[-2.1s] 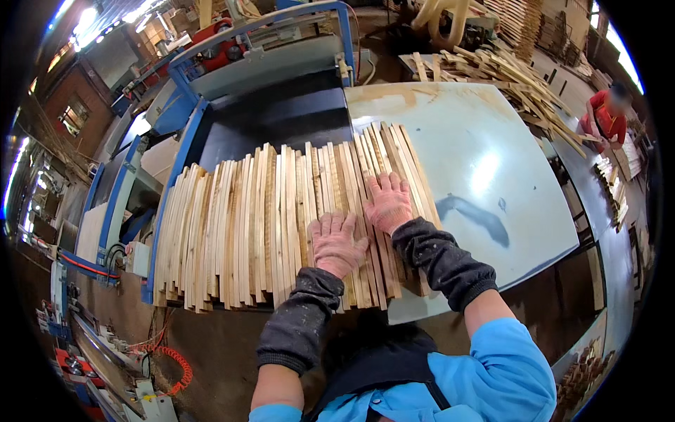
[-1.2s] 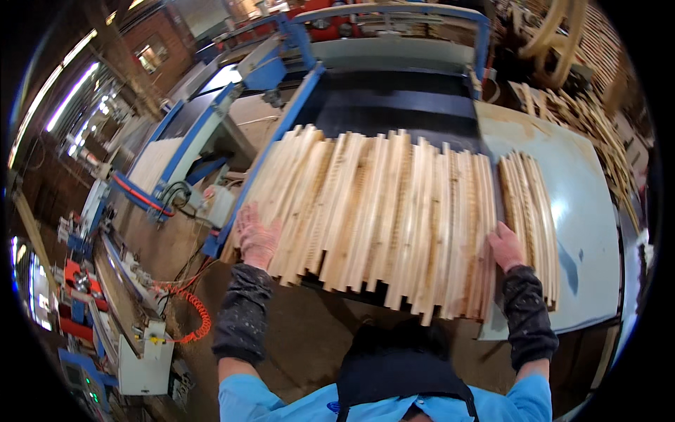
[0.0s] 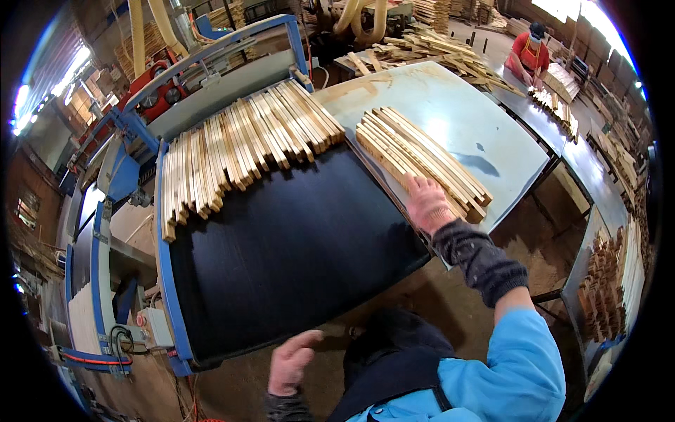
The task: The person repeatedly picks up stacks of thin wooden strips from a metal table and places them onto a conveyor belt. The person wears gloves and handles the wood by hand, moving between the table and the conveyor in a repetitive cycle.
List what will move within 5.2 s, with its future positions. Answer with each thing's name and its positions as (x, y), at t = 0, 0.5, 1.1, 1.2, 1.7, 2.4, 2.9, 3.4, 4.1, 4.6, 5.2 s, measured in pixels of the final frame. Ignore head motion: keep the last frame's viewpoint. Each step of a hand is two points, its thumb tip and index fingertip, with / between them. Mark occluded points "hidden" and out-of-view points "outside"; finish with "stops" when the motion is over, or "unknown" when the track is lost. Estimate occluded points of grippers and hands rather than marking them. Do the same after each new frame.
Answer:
small bundle of wooden strips: (422, 160) (442, 182) stops
left hand: (310, 349)/(317, 334) (426, 318)/(426, 312) (538, 292)/(535, 295) (546, 291)/(543, 294) (593, 263)/(592, 265) (621, 239)/(618, 232) (617, 235)/(614, 224) (616, 252)/(613, 238) (617, 236)/(614, 235) (616, 235)/(613, 242) (620, 239)/(617, 239)
right hand: (413, 194)/(410, 175) (454, 316)/(453, 299) (537, 310)/(539, 302) (543, 308)/(545, 302) (567, 304)/(566, 308) (607, 304)/(607, 306) (630, 299)/(631, 296) unknown

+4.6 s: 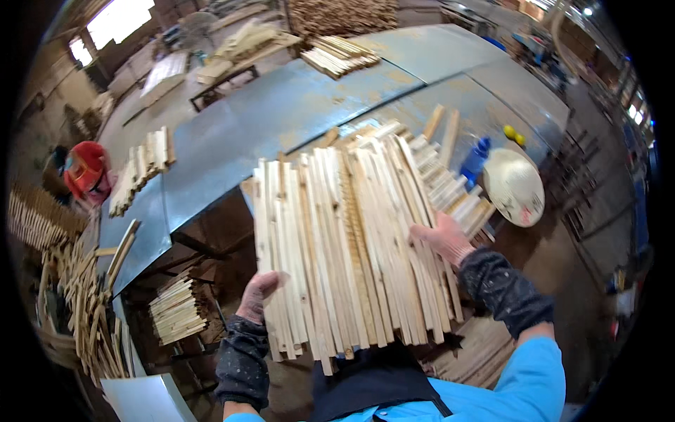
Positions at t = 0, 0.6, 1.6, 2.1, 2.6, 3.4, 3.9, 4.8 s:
layer of pale wooden strips: (353, 248) (345, 247) outside outside outside outside outside outside
left hand: (275, 274)/(288, 273) (282, 282)/(286, 262) outside outside outside outside outside outside
right hand: (415, 228)/(425, 220) (421, 227)/(418, 208) (217, 394)/(204, 380) (174, 404)/(165, 391) (154, 403)/(146, 391) (148, 392)/(144, 375) (138, 385)/(147, 376) (133, 380)/(142, 378)

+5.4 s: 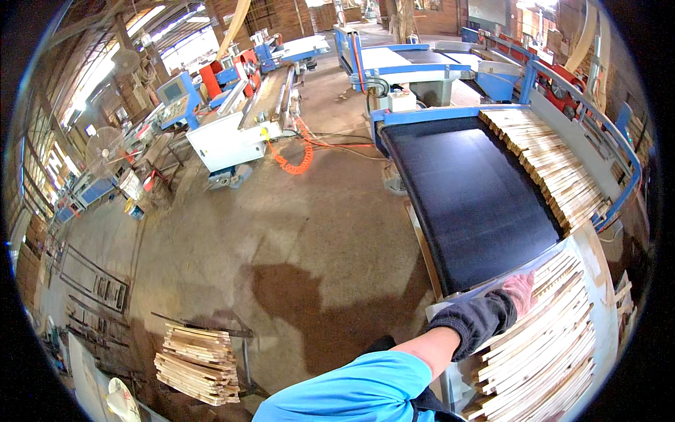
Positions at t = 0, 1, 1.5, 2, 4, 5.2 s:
right hand: (570, 400)/(561, 399) (565, 413)/(555, 412) (566, 412)/(552, 413) unknown

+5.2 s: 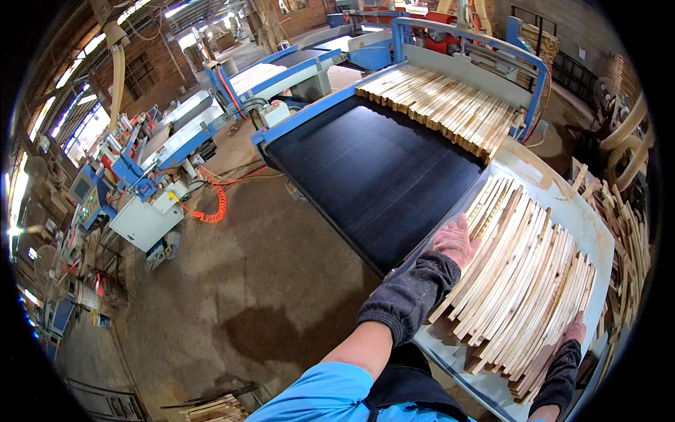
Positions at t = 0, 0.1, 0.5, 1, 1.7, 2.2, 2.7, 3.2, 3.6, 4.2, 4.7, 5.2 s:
right hand: (580, 309)/(574, 326) (580, 308)/(574, 324) (580, 308)/(575, 319) (578, 317)/(582, 307) (576, 312)/(582, 309) (572, 326)/(579, 316) (577, 318)/(573, 328) (580, 315)/(574, 330) (577, 317)/(574, 331) (580, 313)/(575, 329) (571, 329)/(576, 320) (572, 326)/(575, 319)

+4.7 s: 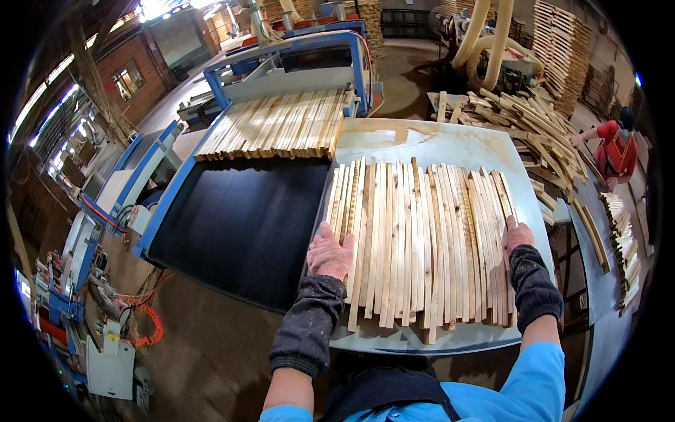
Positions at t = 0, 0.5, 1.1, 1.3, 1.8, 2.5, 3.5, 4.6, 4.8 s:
small bundle of wooden strips: (346, 228) (346, 228) (346, 228) (346, 228) (346, 228) (346, 228) (354, 221) (286, 229) (287, 225)
layer of pale wooden strips: (435, 245) (435, 245) (435, 245) (435, 245) (435, 245) (435, 245) (440, 239) (389, 240) (390, 239)
left hand: (354, 237)/(323, 224) (353, 237)/(322, 225) (353, 237)/(323, 225) (355, 237)/(324, 224) (353, 237)/(322, 225) (356, 235)/(325, 224) (359, 237)/(335, 219) (303, 235)/(276, 225) (307, 227)/(280, 218)
right hand: (517, 234)/(516, 223) (516, 230)/(515, 223) (515, 231)/(514, 223) (518, 231)/(518, 224) (515, 230)/(514, 224) (515, 229)/(515, 219) (514, 237)/(524, 244) (431, 240)/(442, 238) (436, 243)/(439, 235)

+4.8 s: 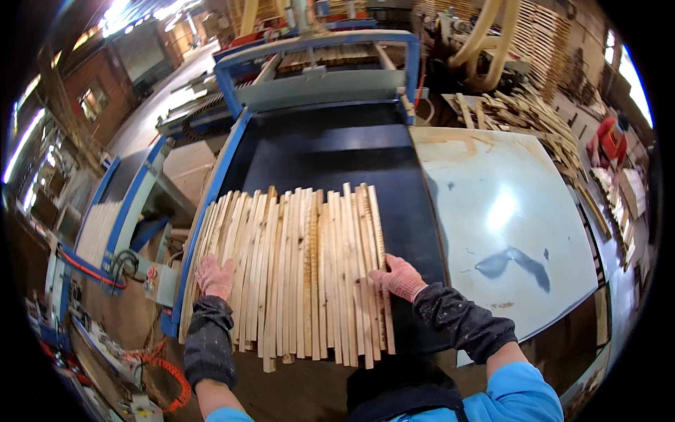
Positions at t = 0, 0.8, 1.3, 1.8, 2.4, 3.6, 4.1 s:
left hand: (232, 260)/(209, 251) (553, 357)/(554, 348) (574, 374)/(569, 375) unknown
right hand: (370, 273)/(381, 261) (545, 402)/(540, 392) unknown

